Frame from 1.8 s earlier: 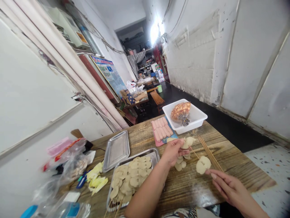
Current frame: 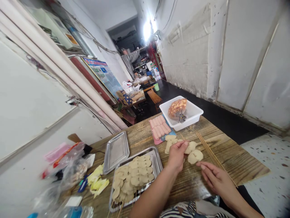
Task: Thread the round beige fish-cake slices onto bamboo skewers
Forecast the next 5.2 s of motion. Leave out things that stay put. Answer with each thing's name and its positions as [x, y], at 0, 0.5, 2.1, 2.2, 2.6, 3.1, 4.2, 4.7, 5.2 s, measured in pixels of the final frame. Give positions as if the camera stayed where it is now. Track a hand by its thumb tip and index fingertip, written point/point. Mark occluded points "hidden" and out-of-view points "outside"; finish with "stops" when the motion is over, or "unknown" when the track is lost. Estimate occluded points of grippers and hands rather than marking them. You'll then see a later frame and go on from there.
bamboo skewer with fish-cake slices: [196, 157] [195, 158] [205, 158] [206, 158] [205, 159] [195, 165] stops
round beige fish-cake slice: [191, 147] [192, 148] [200, 147] [201, 147] [198, 148] [188, 155] stops
left hand: [188, 142]/[189, 141] [192, 145]/[190, 143] [183, 142]/[179, 142] unknown
right hand: [201, 165]/[196, 165] [198, 166]/[194, 165] [209, 166]/[207, 164] [210, 166]/[207, 165] [209, 167]/[205, 165] [200, 174]/[196, 173] [199, 171]/[194, 170] [200, 171]/[195, 169] [202, 172]/[196, 168]

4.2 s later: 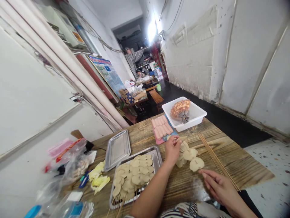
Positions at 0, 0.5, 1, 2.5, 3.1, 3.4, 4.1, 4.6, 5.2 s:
bamboo skewer with fish-cake slices: [197, 165] [197, 165] [197, 165] [199, 165] [201, 163] [203, 162] [203, 162] [201, 159] [199, 158]
round beige fish-cake slice: [181, 139] [181, 140] [180, 140] [182, 142] [184, 141] [184, 141] [185, 141] stops
left hand: [182, 141]/[180, 138] [183, 142]/[179, 136] [181, 141]/[176, 137] [181, 142]/[178, 140] [183, 141]/[180, 140] [184, 140]/[180, 140] [184, 141]/[181, 139] [185, 141]/[182, 140] [186, 141]/[186, 141]
right hand: [202, 173]/[196, 171] [202, 173]/[197, 171] [205, 174]/[198, 169] [206, 174]/[200, 172] [208, 172]/[201, 170] [211, 173]/[203, 170] [211, 172]/[204, 168] [207, 170]/[202, 166] [205, 169]/[200, 165]

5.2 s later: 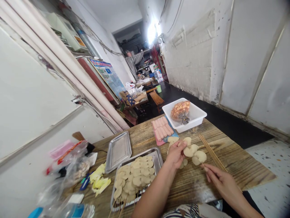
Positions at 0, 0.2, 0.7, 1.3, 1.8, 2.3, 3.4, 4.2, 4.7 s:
round beige fish-cake slice: [191, 151] [191, 152] [192, 151] [193, 152] [194, 148] [193, 147] [192, 147] [188, 151] [197, 146]
round beige fish-cake slice: [187, 142] [186, 142] [187, 143] [188, 144] [189, 141] [190, 141] [186, 140] [184, 142] [193, 140]
left hand: [186, 142]/[186, 142] [188, 143]/[185, 142] [191, 144]/[188, 143] [190, 144]/[189, 147] [194, 149]/[197, 151] [198, 153]/[198, 154] [190, 144]/[190, 144] [183, 138]/[181, 137] [177, 135]/[176, 134]
right hand: [205, 169]/[200, 166] [205, 170]/[200, 168] [205, 170]/[201, 167] [205, 171]/[201, 170] [204, 165]/[205, 174] [203, 168]/[204, 179] [202, 173]/[199, 177] [201, 174]/[198, 178] [209, 170]/[205, 171]

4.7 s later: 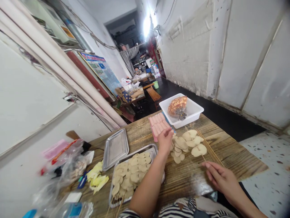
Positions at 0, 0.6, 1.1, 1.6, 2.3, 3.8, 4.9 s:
bamboo skewer with fish-cake slices: [199, 151] [204, 155] [204, 157] [195, 163] [195, 161] [196, 160] [196, 158]
round beige fish-cake slice: [194, 142] [199, 145] [198, 146] [188, 153] [188, 152] [189, 151] [189, 149]
round beige fish-cake slice: [190, 135] [194, 139] [193, 140] [182, 146] [183, 145] [184, 144] [184, 142]
round beige fish-cake slice: hidden hidden [180, 139] [175, 133] [175, 133] [179, 134] [180, 134]
left hand: [174, 131]/[174, 130] [185, 146]/[183, 143] [181, 141]/[181, 140] [174, 134]/[172, 133] [177, 135]/[176, 133] [177, 134]/[177, 132] [178, 133]/[178, 133]
right hand: [206, 164]/[201, 165] [211, 168]/[206, 168] [211, 170]/[206, 171] [205, 177]/[201, 180] [205, 174]/[200, 177] [205, 174]/[200, 174] [204, 172]/[199, 174]

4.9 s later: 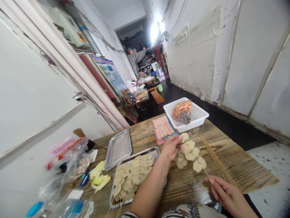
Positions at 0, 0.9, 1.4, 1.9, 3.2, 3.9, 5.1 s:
bamboo skewer with fish-cake slices: [199, 165] [199, 165] [198, 167] [198, 166] hidden [142, 180] [150, 184]
round beige fish-cake slice: [192, 154] [192, 155] [190, 156] [191, 155] hidden [143, 170] hidden
round beige fish-cake slice: [188, 147] [187, 148] [185, 149] [186, 148] hidden [142, 164] hidden
round beige fish-cake slice: [184, 138] [184, 139] [183, 141] [184, 140] hidden [140, 160] hidden
left hand: [182, 137]/[182, 137] [183, 142]/[181, 138] [178, 137]/[182, 137] [183, 139]/[184, 140] [142, 183]/[146, 178] [139, 195]/[144, 184] [165, 149]/[166, 149]

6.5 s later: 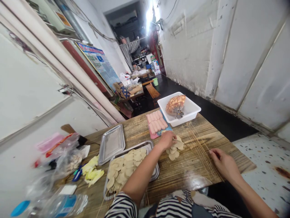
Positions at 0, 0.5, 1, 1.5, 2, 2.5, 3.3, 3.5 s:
thin bamboo skewer: [204, 145] [200, 146] [199, 149] [193, 159] stops
round beige fish-cake slice: hidden hidden [175, 138] [169, 132] [174, 134] stops
left hand: [176, 142]/[176, 140] [178, 144]/[175, 140] [176, 142]/[175, 140] [170, 133]/[169, 132] [175, 134]/[176, 133] stops
right hand: [210, 151]/[209, 153] [207, 158]/[206, 157] [207, 162]/[204, 160] [202, 173]/[196, 164] [200, 170]/[194, 161] stops

